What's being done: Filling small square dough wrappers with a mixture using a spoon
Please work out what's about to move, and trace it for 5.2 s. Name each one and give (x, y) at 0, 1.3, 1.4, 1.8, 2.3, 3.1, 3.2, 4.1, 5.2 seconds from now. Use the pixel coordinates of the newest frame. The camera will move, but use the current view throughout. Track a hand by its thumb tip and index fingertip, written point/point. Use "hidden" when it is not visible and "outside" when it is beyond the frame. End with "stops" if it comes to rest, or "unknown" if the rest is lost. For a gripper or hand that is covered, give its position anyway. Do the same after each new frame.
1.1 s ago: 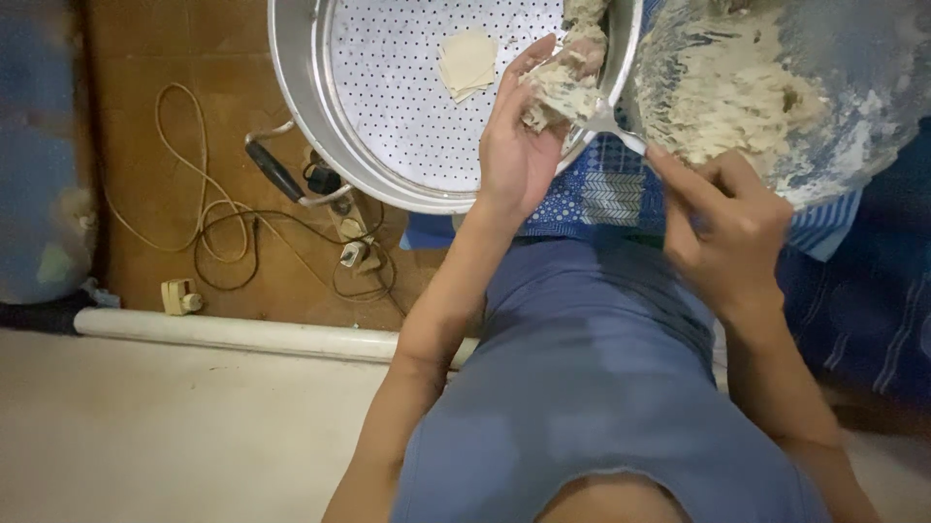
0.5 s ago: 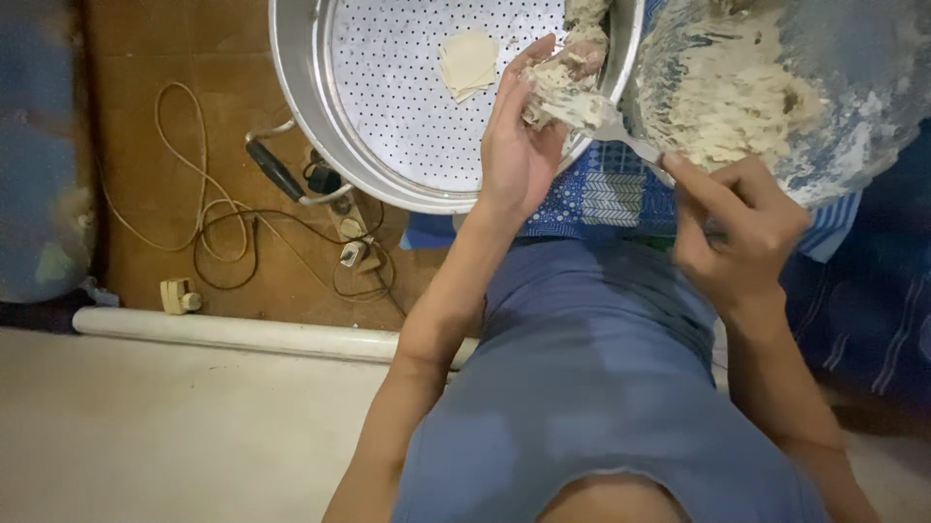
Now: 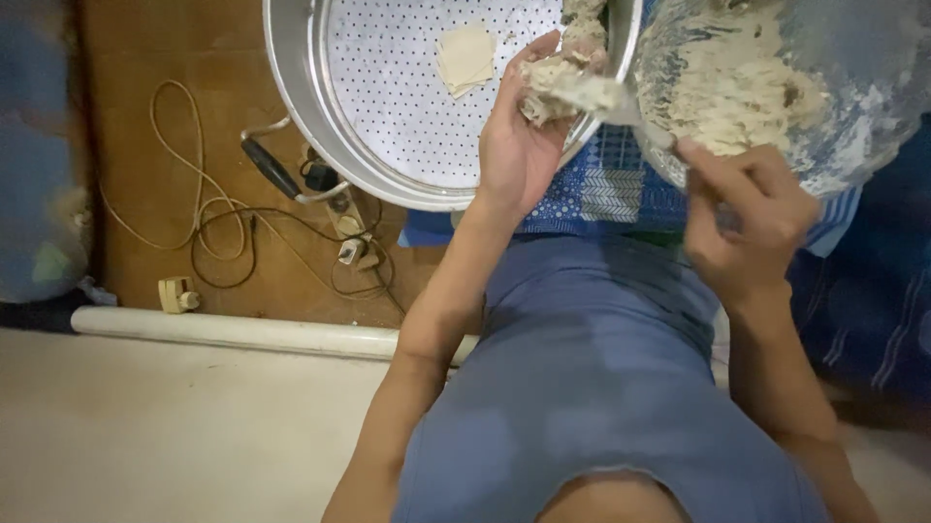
metal fork: (644, 128) (642, 93) (655, 91) (651, 96) (659, 89) (654, 115) (662, 120) hidden (792, 80)
dough wrapper with filling: (550, 89) (562, 99) (561, 100) (558, 95) (558, 95) (549, 90) (546, 95) (566, 103) (561, 92)
left hand: (523, 71)/(551, 40) (524, 86)/(573, 51) (524, 80)/(580, 54) (528, 75)/(559, 51) (537, 72)/(563, 43) (516, 71)/(549, 44) (516, 74)/(551, 53) (535, 76)/(572, 62) (529, 77)/(564, 49)
right hand: (699, 158)/(687, 140) (725, 121)/(684, 107) (736, 121)/(703, 104) (717, 128)/(697, 109) (725, 118)/(710, 103) (721, 144)/(696, 130) (728, 150)/(710, 134) (810, 118)/(877, 123) (838, 93)/(839, 95)

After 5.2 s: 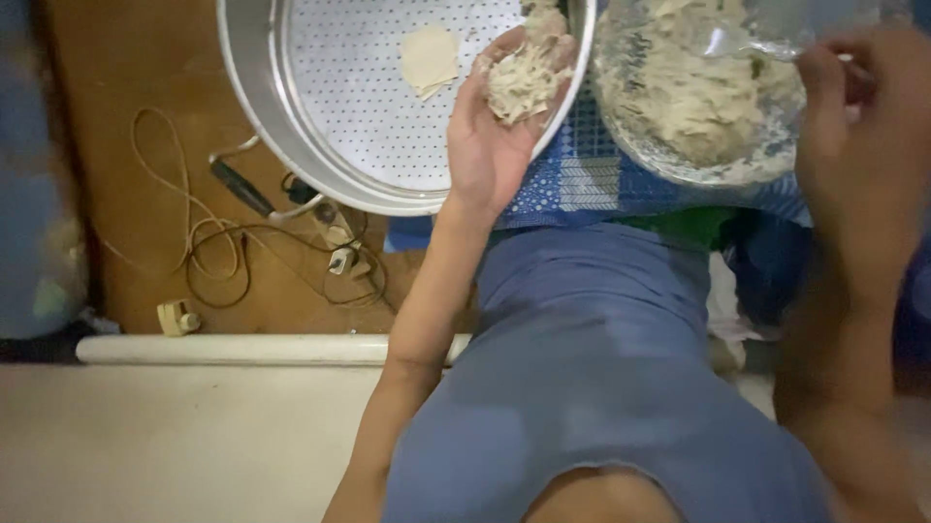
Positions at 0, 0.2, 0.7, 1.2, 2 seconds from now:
metal fork: (756, 48) (628, 82) (582, 111) (603, 114) (593, 120)
left hand: (488, 70)/(520, 39) (478, 63)/(513, 33) (522, 90)/(501, 31) (506, 80)/(487, 31) (502, 89)/(491, 31)
right hand: (804, 58)/(805, 60) (696, 114)/(685, 98) (657, 147)/(607, 119) (690, 141)/(634, 115) (659, 145)/(618, 127)

